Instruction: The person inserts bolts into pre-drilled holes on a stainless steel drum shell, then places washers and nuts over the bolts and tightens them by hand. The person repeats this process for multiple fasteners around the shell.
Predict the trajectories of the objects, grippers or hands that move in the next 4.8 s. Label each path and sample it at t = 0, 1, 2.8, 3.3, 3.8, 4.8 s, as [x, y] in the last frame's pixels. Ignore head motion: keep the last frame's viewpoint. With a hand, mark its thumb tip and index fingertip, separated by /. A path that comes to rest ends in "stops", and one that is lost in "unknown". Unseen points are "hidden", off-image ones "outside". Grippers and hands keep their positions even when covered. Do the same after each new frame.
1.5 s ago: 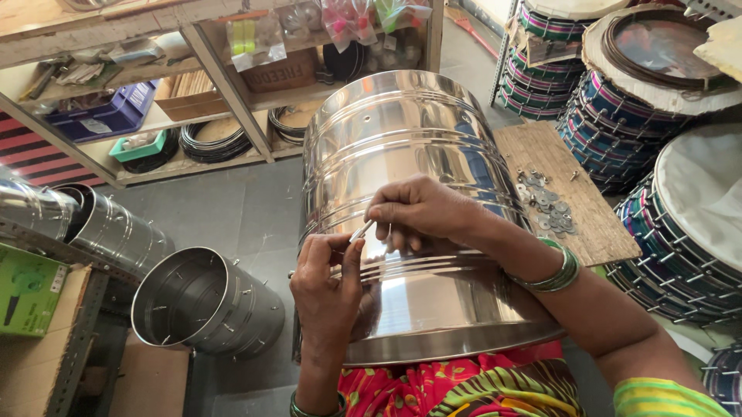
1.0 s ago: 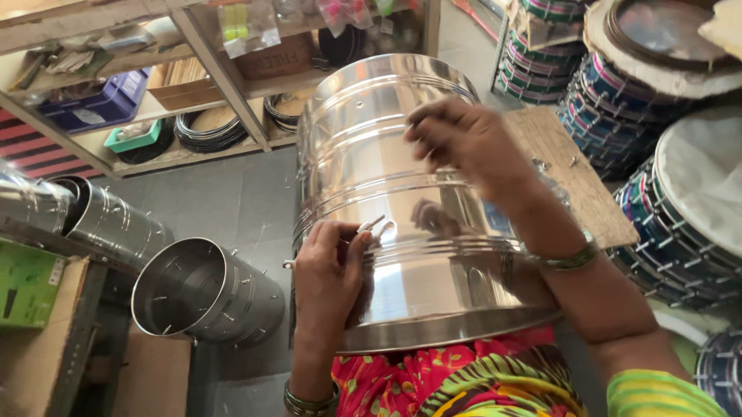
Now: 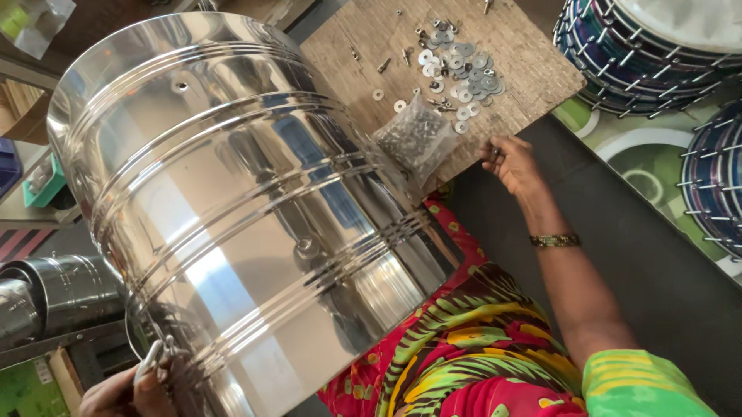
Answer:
stainless steel drum shell: [249, 214] [251, 236] hidden hidden [252, 229] [164, 341]
cylindrical metal lug post: [151, 357] [138, 366] hidden hidden [133, 399] outside
left hand: [145, 369]/[145, 366] [140, 368]/[119, 379] unknown
right hand: [496, 140]/[492, 141] [494, 148]/[493, 151] [431, 123]/[434, 111] [436, 99]/[437, 98] [439, 85]/[444, 94] [175, 290]/[165, 278]

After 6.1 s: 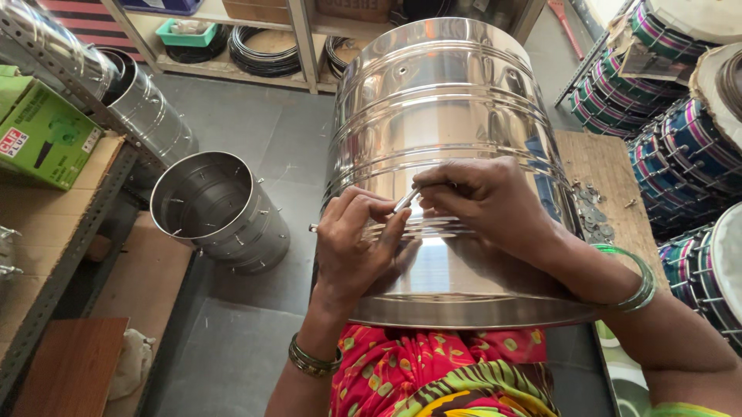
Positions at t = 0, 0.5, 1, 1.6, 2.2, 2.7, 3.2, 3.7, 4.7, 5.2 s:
cylindrical metal lug post: [406, 200] [409, 190] [406, 191] [403, 191] [407, 190] [414, 194] [416, 202] [411, 208] [414, 193] [423, 189]
small metal collar washer: [416, 186] [418, 173] [414, 173] [408, 174] [418, 172] [427, 180] [429, 191] hidden hidden hidden
left hand: [408, 215]/[391, 208] [410, 205]/[395, 200] [410, 204]/[394, 204] [409, 205]/[391, 207] [408, 205]/[393, 206] [412, 210]/[397, 208] [413, 214]/[400, 209] [415, 221]/[401, 211] [417, 201]/[404, 186] [436, 200]/[429, 183]
right hand: [428, 197]/[418, 179] [428, 182]/[423, 169] [425, 176]/[420, 170] [420, 181]/[414, 164] [430, 173]/[412, 166] [434, 179]/[431, 178] [436, 198]/[423, 184] [427, 203]/[419, 197] [458, 131]/[452, 121] [458, 136]/[453, 125]

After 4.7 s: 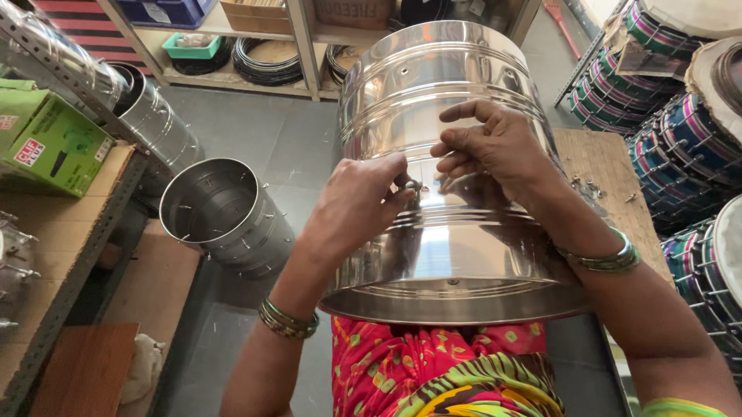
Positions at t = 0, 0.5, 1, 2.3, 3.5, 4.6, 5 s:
stainless steel drum shell: [446, 171] [452, 172] [456, 170] [456, 169] [460, 168] [493, 160] [492, 161]
cylindrical metal lug post: [412, 188] [420, 184] [428, 181] [433, 180] [435, 182] [426, 171] [410, 171]
left hand: [414, 195]/[402, 181] [432, 194]/[425, 178] [436, 185]/[424, 172] [445, 186]/[430, 176] [448, 187]/[432, 179] [436, 177]/[427, 168] [420, 172]/[415, 170]
right hand: [452, 129]/[446, 120] [452, 133]/[447, 123] [503, 255]/[482, 251] [474, 223]/[465, 212] [459, 235]/[456, 223] [470, 307]/[463, 314] [584, 318]/[575, 317]

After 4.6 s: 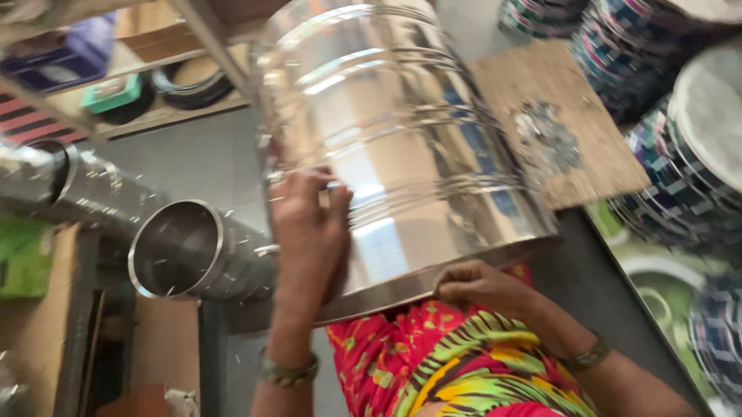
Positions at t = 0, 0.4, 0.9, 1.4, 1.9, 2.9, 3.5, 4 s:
stainless steel drum shell: [394, 151] [406, 144] [386, 153] [401, 151] [406, 152] [389, 172] [383, 175] [385, 177]
cylindrical metal lug post: [330, 186] [317, 190] [293, 212] [301, 210] [311, 205] [322, 209] [325, 205] [326, 203]
left hand: [343, 189]/[330, 183] [329, 187]/[324, 186] [301, 207]/[298, 212] [307, 205]/[301, 207] [317, 203]/[314, 202] [331, 208]/[318, 207] [337, 206]/[322, 202] [337, 205]/[322, 201]
right hand: [446, 289]/[442, 297] [567, 254]/[560, 254] [550, 169]/[550, 167] [537, 172]/[540, 170] [551, 198]/[554, 195] [411, 277]/[408, 277] [398, 219]/[392, 207] [381, 229]/[374, 215]

